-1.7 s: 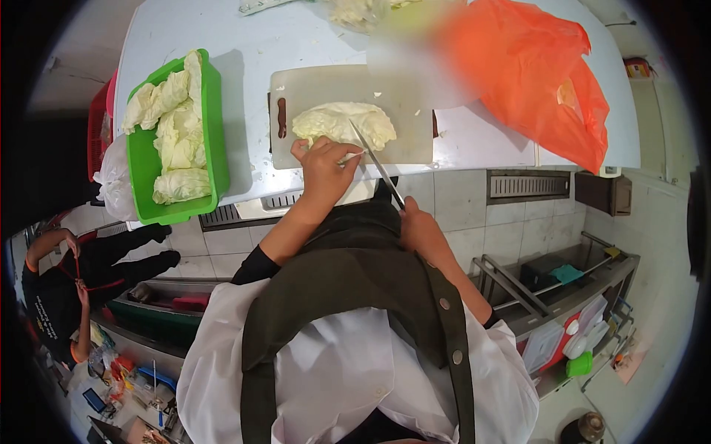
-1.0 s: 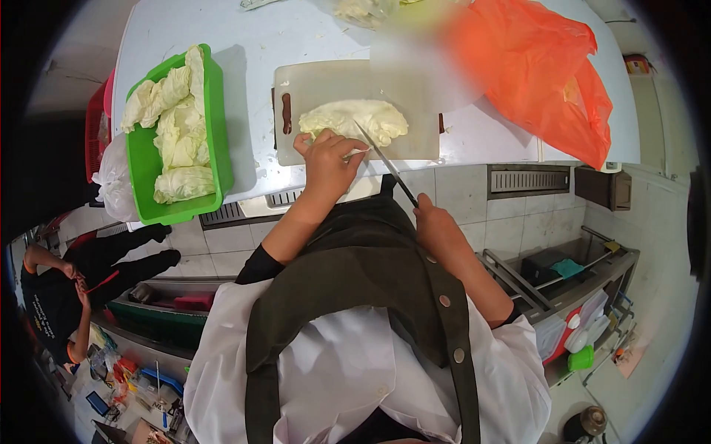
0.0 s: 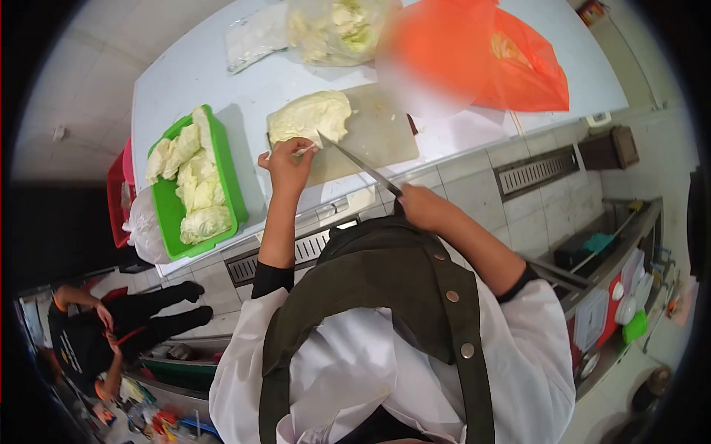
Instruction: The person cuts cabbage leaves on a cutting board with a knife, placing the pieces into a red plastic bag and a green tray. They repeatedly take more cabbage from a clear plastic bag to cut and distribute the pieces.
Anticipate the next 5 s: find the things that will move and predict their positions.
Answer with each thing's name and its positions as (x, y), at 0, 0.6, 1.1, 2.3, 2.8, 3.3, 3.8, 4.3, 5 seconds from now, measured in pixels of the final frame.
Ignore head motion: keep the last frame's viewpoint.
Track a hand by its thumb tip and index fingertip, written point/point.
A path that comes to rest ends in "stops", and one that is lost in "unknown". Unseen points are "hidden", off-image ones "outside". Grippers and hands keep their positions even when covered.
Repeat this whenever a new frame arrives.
blue-handled kitchen knife: (373, 173) (370, 144) (344, 154) (365, 170) (382, 138) (361, 151) (357, 150) (352, 130) (439, 127)
large pale cabbage leaf: (310, 118) (297, 121) (306, 121) (306, 115) (325, 109) (352, 131) (357, 130) (374, 118) (367, 121)
cut cabbage leaf piece: hidden hidden hidden (273, 158) (258, 164) (258, 164) (258, 164) (261, 159) (346, 130)
left hand: (316, 151)/(310, 146) (282, 147)/(260, 141) (284, 149)/(282, 134) (262, 158)/(250, 146) (312, 125)/(288, 119) (349, 156)/(318, 149) (345, 160)/(321, 148) (270, 174)/(247, 167) (344, 124)/(332, 102)
right hand: (400, 199)/(404, 200) (392, 165)/(397, 164) (370, 171)/(375, 173) (398, 193)/(405, 194) (406, 168)/(412, 164) (383, 176)/(386, 175) (376, 172)/(377, 166) (368, 153)/(371, 152) (440, 142)/(440, 139)

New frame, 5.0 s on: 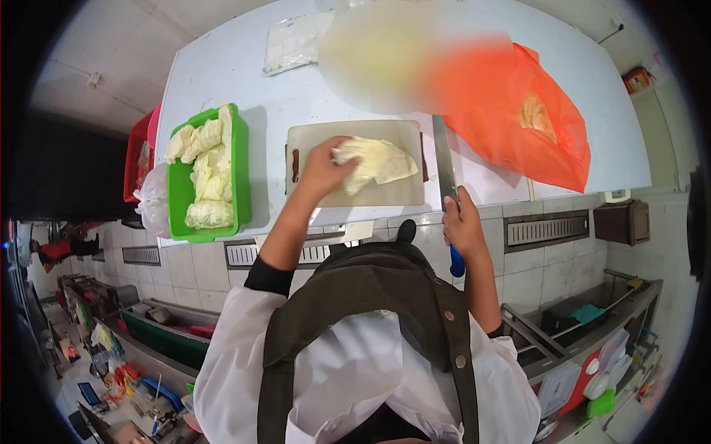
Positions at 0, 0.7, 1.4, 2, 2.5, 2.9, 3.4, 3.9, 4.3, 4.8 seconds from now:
blue-handled kitchen knife: (448, 183) (561, 240) (574, 217) (542, 174) (400, 170) (419, 173) (399, 181) (366, 193) (351, 192) (348, 195)
red plastic bag: (517, 111) (517, 111) (504, 100) stops
large pale cabbage leaf: (380, 161) (562, 120) (504, 74) hidden hidden hidden hidden hidden hidden hidden
cut cabbage leaf piece: (358, 166) (549, 121) hidden hidden hidden hidden hidden hidden hidden hidden
small pale cabbage leaf: (180, 142) (180, 142) (180, 142) (180, 142) (189, 139) (239, 129) (334, 152) (330, 182) (333, 165) (335, 166)
left hand: (356, 160)/(350, 135) (562, 113)/(556, 105) (490, 27)/(501, 11) (387, 56)/(380, 36) (183, 155)/(174, 139) (196, 134)/(212, 118) (328, 154)/(316, 151) (318, 199)/(308, 188) (336, 195)/(331, 190) (335, 195)/(331, 191)
right hand: (444, 199)/(445, 195) (551, 263)/(550, 261) (566, 234)/(566, 235) (526, 212)/(532, 192) (410, 192)/(412, 191) (421, 195)/(424, 196) (408, 215)/(414, 216) (384, 223)/(392, 223) (369, 221)/(376, 219) (366, 223)/(373, 224)

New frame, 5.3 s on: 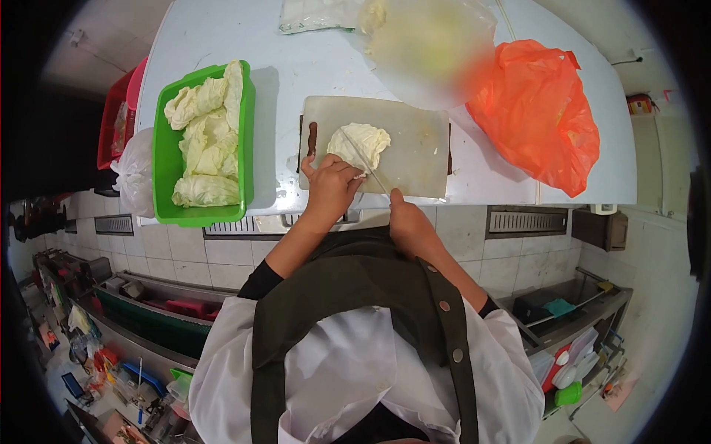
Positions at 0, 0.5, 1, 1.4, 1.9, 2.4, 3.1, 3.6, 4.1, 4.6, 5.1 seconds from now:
blue-handled kitchen knife: (372, 173) (373, 151) (488, 170) (589, 253) (586, 242) (571, 194) (560, 214) (472, 191) (397, 180) (383, 172) (379, 161)
small pale cabbage leaf: (359, 147) (318, 151) (412, 135) (561, 90) hidden hidden hidden hidden hidden hidden hidden
round pale cabbage leaf: (182, 108) (182, 108) (182, 108) (182, 108) (185, 106) (188, 105) (303, 104) (388, 139) (379, 142) (373, 141) (372, 139)
left hand: (361, 179)/(359, 176) (336, 178)/(330, 172) (417, 162)/(408, 138) (565, 131)/(563, 119) (581, 163)/(594, 153) (184, 124)/(170, 115) (279, 85)/(272, 84) (357, 152)/(365, 131) (374, 170)/(371, 164) (371, 171)/(366, 166) (370, 167)/(365, 163)
right hand: (397, 213)/(396, 203) (385, 176)/(387, 171) (485, 197)/(480, 193) (574, 265)/(573, 257) (582, 247)/(576, 245) (551, 209)/(546, 198) (535, 231)/(532, 227) (466, 226)/(466, 231) (410, 216)/(414, 216) (403, 218)/(404, 207) (402, 197)/(401, 193)

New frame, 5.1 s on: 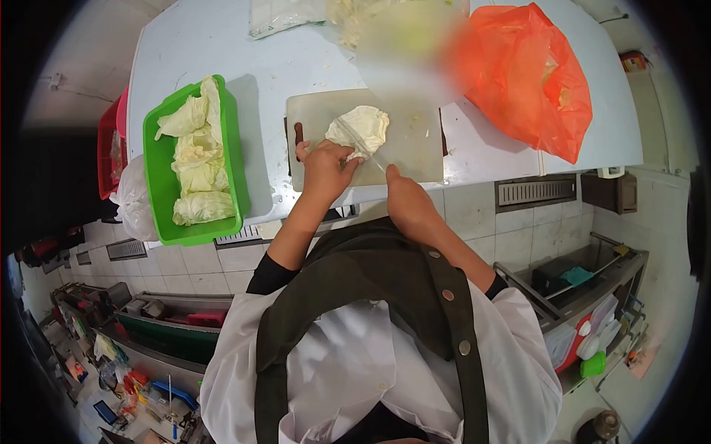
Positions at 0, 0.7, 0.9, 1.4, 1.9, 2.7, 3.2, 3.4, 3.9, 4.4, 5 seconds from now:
blue-handled kitchen knife: (368, 152) (444, 162) (498, 171) (585, 232) (586, 188) (549, 182) (489, 169) (450, 169) (418, 176) (418, 182) (416, 197)
round pale cabbage leaf: (358, 131) (379, 119) (406, 127) (555, 82) (539, 83) stops
broad pale cabbage leaf: (183, 118) (183, 118) (183, 118) (183, 118) (175, 121) (366, 113) (353, 95) (357, 101) (383, 128) (384, 125) (377, 150)
left hand: (360, 160)/(354, 156) (378, 141)/(369, 121) (405, 155)/(395, 127) (535, 90)/(543, 74) (193, 123)/(171, 102) (333, 133)/(347, 132) (348, 117)/(337, 101) (380, 142)/(364, 124) (376, 167)/(370, 163) (388, 168)/(388, 168) (389, 183)/(391, 182)
right hand: (396, 186)/(395, 182) (441, 180)/(437, 174) (496, 197)/(492, 191) (575, 245)/(572, 242) (568, 207)/(562, 200) (523, 213)/(521, 206) (486, 213)/(484, 213) (460, 213)/(465, 221) (437, 213)/(443, 214) (435, 224)/(441, 219) (434, 233)/(438, 231)

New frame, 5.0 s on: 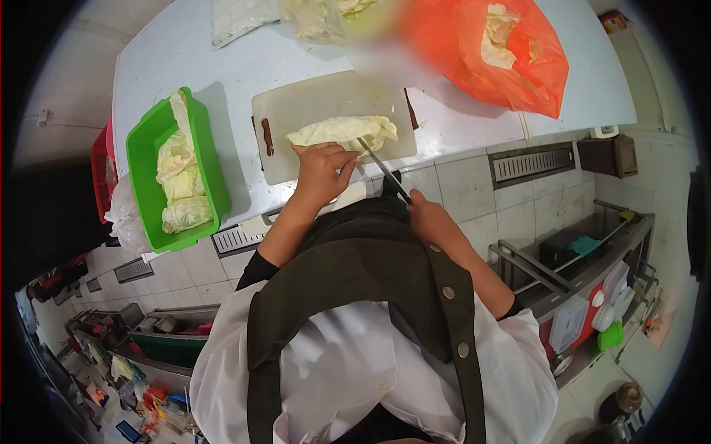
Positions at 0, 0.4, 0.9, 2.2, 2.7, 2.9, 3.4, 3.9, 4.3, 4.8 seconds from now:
blue-handled kitchen knife: (388, 174) (385, 172) (383, 169) (365, 168) (324, 136) (323, 137) (313, 128) (351, 95) (329, 130) (315, 155)
broad pale cabbage leaf: (344, 133) (345, 130) (341, 139) (304, 116) (292, 124) (286, 127) (279, 127) (252, 163) (297, 152) (295, 147)
left hand: (356, 163)/(357, 161) (359, 166)/(361, 165) (347, 158)/(348, 156) (318, 156)/(313, 144) (309, 169)/(305, 160) (311, 169)/(306, 162) (307, 168)/(304, 162) (277, 198)/(277, 191) (279, 177)/(288, 172) (279, 178)/(284, 167)
right hand: (411, 209)/(415, 207) (419, 212)/(415, 205) (407, 196)/(406, 192) (384, 194)/(387, 190) (353, 160)/(359, 157) (353, 157)/(356, 156) (347, 151)/(349, 150) (358, 111)/(363, 109) (357, 156)/(363, 155) (343, 175)/(351, 177)

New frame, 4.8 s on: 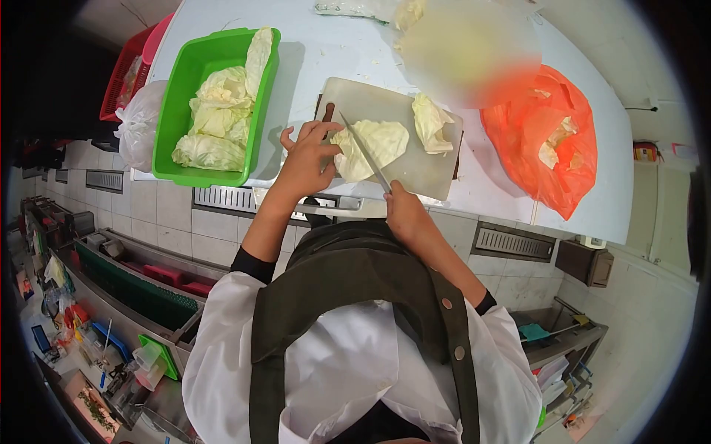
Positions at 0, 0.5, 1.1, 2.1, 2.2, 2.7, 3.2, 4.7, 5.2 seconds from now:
blue-handled kitchen knife: (371, 162) (360, 151) (408, 148) (407, 152) (417, 129) (371, 122) (552, 52) (529, 193) (395, 170)
broad pale cabbage leaf: (370, 149) (378, 137) (387, 137) (334, 150) (352, 158) (324, 163) (300, 141) hidden hidden
rounded cabbage leaf piece: hidden (345, 156) (309, 139) hidden hidden hidden (296, 136) hidden hidden
crumpled pale cabbage leaf: hidden hidden (224, 88) (224, 88) (224, 88) (224, 88) (224, 88) (397, 115) (355, 166)
left hand: (329, 166)/(340, 159) (324, 167)/(333, 161) (381, 169)/(392, 148) (310, 147)/(311, 138) (325, 145)/(331, 138) (300, 143)/(313, 139) (302, 156)/(298, 144) (405, 116)/(401, 116) (355, 167)/(337, 162)
right hand: (389, 193)/(392, 197) (376, 179)/(379, 179) (419, 179)/(422, 181) (392, 187)/(401, 163) (384, 184)/(400, 146) (360, 190)/(363, 138) (516, 62)/(536, 57) (518, 232)/(515, 226) (419, 200)/(421, 199)

